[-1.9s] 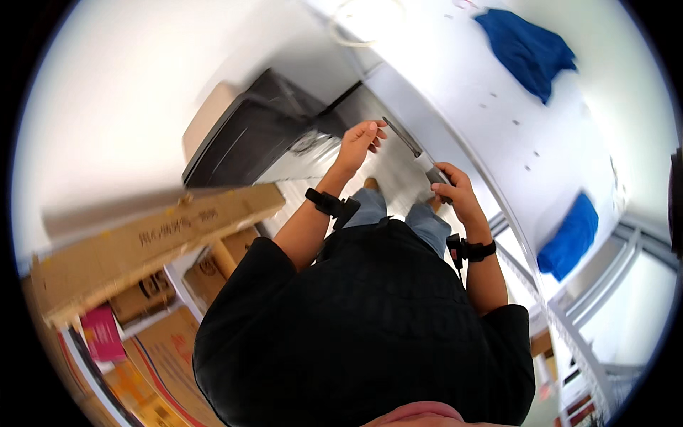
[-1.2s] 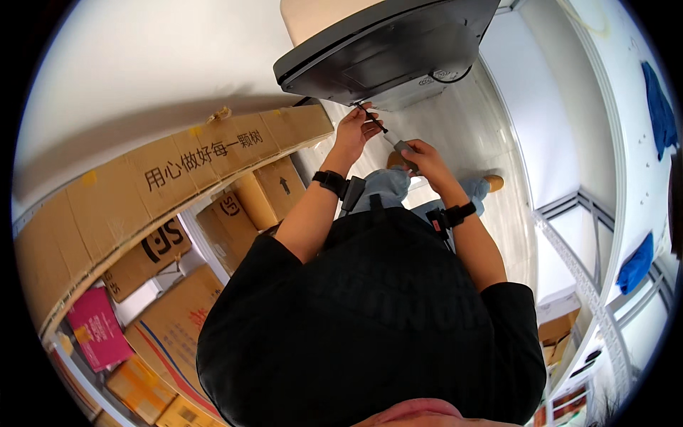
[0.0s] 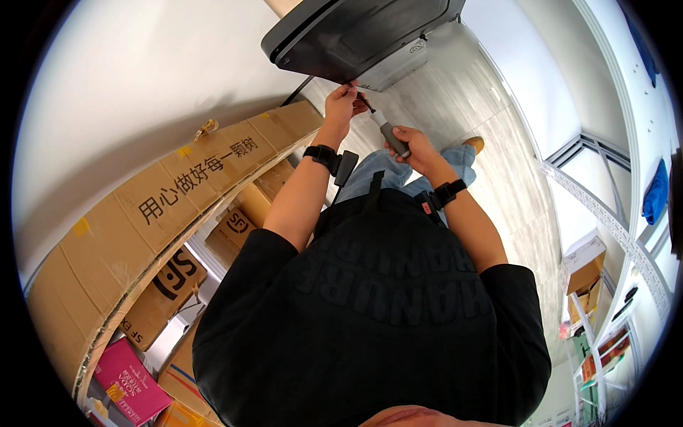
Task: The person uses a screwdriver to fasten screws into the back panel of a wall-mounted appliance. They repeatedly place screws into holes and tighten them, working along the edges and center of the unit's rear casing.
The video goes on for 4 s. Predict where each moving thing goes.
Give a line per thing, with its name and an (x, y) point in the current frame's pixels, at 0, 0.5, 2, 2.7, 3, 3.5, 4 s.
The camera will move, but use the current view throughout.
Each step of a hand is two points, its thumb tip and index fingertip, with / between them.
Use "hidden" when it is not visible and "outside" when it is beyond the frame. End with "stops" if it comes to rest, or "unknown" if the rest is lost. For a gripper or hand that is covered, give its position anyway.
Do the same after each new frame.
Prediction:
right hand: (395, 128)/(386, 134) (379, 138)/(382, 128) (394, 129)/(387, 129) (391, 128)/(388, 127) (390, 131)/(388, 129) (386, 133)/(384, 129) (385, 138)/(386, 127)

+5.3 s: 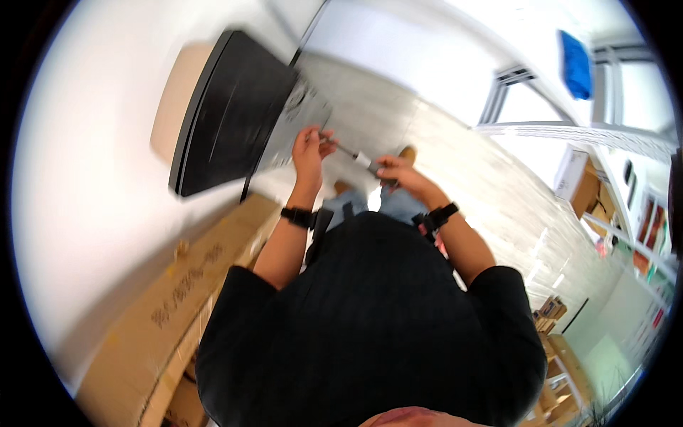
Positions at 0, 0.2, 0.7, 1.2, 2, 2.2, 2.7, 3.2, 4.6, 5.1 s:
grey-handled screwdriver: (362, 160) (416, 131) (483, 94) (501, 71) (475, 51) (431, 59) (358, 111) (346, 101) (337, 92) (335, 95)
small metal screw: hidden (379, 90) (458, 30) outside outside outside hidden hidden hidden hidden
left hand: (314, 131)/(319, 127) (370, 88)/(376, 87) (448, 17)/(450, 21) outside outside (376, 44)/(380, 55) (323, 104)/(330, 100) (315, 93)/(323, 89) (312, 82)/(315, 74) (317, 83)/(320, 79)
right hand: (379, 170)/(374, 165) (431, 141)/(423, 140) (495, 106)/(485, 105) (510, 83)/(502, 81) (491, 58)/(481, 61) (449, 63)/(442, 68) (372, 114)/(370, 116) (370, 115)/(357, 101) (359, 108)/(349, 94) (355, 103)/(340, 96)

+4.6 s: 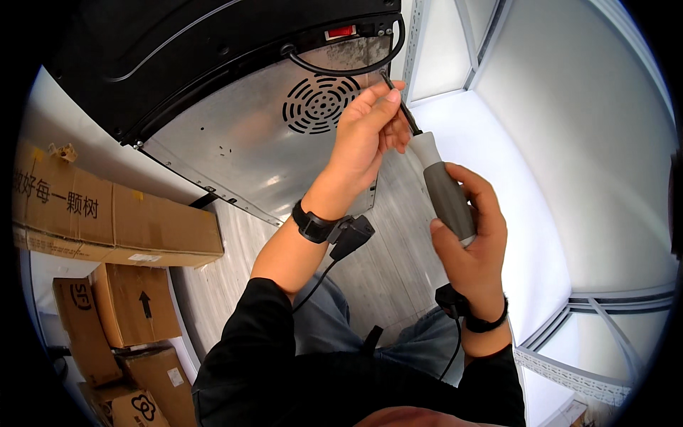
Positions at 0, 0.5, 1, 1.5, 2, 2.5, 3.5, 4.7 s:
grey-handled screwdriver: (425, 149) (413, 158) (399, 161) (398, 163) (400, 163) (402, 163) (402, 176) (522, 249)
small metal screw: (382, 72) (384, 73) (383, 75) (383, 78) (383, 78) (387, 81) (347, 93) hidden
left hand: (392, 91)/(407, 90) (398, 105)/(407, 108) (410, 163)/(408, 146) (399, 151)/(406, 140) (401, 151)/(412, 130) (398, 150)/(408, 126) (368, 83)/(395, 88) (499, 188)/(498, 190)
right hand: (442, 222)/(451, 172) (443, 205)/(418, 170) (395, 210)/(409, 178) (401, 209)/(409, 180) (409, 206)/(401, 183) (415, 203)/(403, 179) (412, 223)/(413, 190) (529, 260)/(523, 257)

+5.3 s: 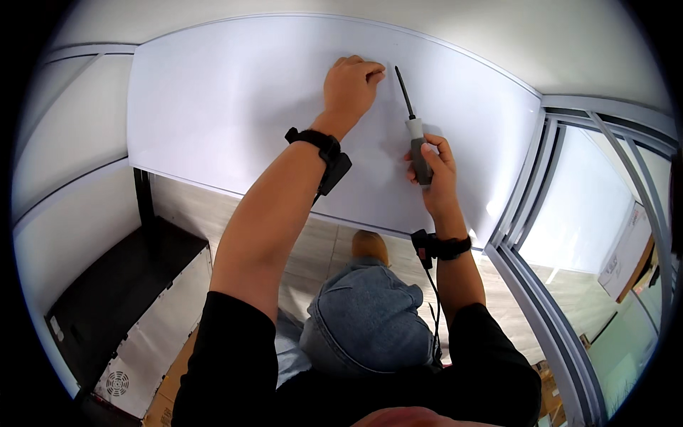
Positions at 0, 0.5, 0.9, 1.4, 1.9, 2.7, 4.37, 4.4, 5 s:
grey-handled screwdriver: (415, 128) (332, 166) (234, 331) (224, 415) (215, 402) (214, 402) (215, 381) (215, 381) (215, 375)
small metal screw: (384, 70) (461, 338) stops
small metal screw: (146, 377) (146, 377) (146, 377) (146, 377) (146, 377) (146, 377) (140, 341) (140, 340) (140, 331)
left hand: (380, 74)/(378, 67) (265, 141)/(281, 127) (180, 305)/(187, 295) (166, 380)/(169, 373) (160, 377)/(157, 365) (159, 381)/(154, 369) (175, 383)/(158, 360) (176, 384)/(158, 361) (173, 376)/(156, 357)
right hand: (426, 144)/(421, 136) (363, 192)/(351, 165) (261, 360)/(239, 334) outside/(231, 418) (237, 425)/(221, 407) (236, 426)/(222, 406) (239, 387)/(232, 373) (239, 385)/(233, 373) (239, 385)/(228, 361)

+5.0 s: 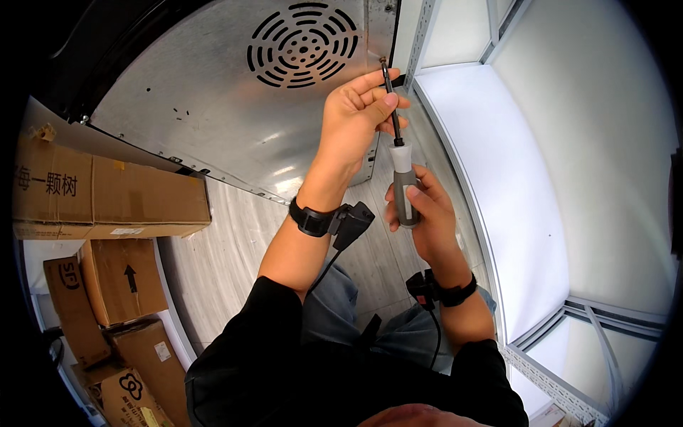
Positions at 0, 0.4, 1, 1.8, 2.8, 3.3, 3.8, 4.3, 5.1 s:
small metal screw: (382, 60) (382, 60) (382, 61) (382, 62) (384, 62) (384, 62) (384, 62) (387, 65) (387, 80)
left hand: (397, 94)/(396, 74) (399, 95)/(397, 76) (400, 96)/(397, 77) (399, 93)/(397, 75) (393, 91)/(399, 77) (394, 93)/(398, 76) (397, 95)/(398, 77) (397, 94)/(401, 79) (378, 80)/(403, 80)
right hand: (410, 187)/(399, 167) (393, 192)/(393, 170) (386, 196)/(400, 171) (400, 194)/(397, 175) (410, 188)/(391, 177) (412, 199)/(392, 178) (390, 204)/(396, 181) (394, 203)/(390, 177) (400, 203)/(394, 183)

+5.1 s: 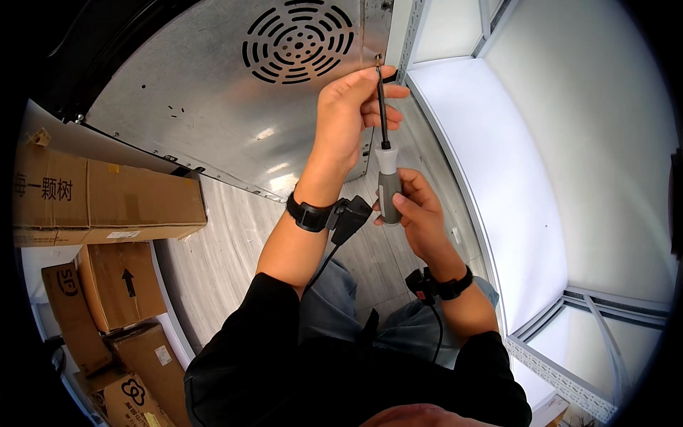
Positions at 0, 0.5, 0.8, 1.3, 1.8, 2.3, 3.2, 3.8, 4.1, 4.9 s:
grey-handled screwdriver: (386, 154) (403, 163) (451, 166) (533, 219) (526, 259) (525, 255) (513, 330) (468, 317) (465, 312) (464, 311)
small metal screw: (378, 66) hidden hidden hidden (518, 218) (518, 220) (526, 304) (517, 387) stops
left hand: (370, 72)/(394, 72) (371, 73)/(395, 82) (400, 76)/(414, 76) (494, 162)/(495, 163) (523, 220)/(524, 218) (524, 219)/(526, 217) (502, 287)/(509, 273) (485, 263)/(497, 251) (483, 258)/(493, 245) (480, 256)/(492, 246)
right hand: (395, 195)/(389, 175) (426, 197)/(408, 180) (486, 192)/(456, 186) (545, 236)/(529, 233) (526, 271)/(520, 266) (525, 267)/(518, 261) (516, 350)/(506, 336) (470, 350)/(466, 325) (468, 344)/(462, 321) (470, 341)/(461, 318)

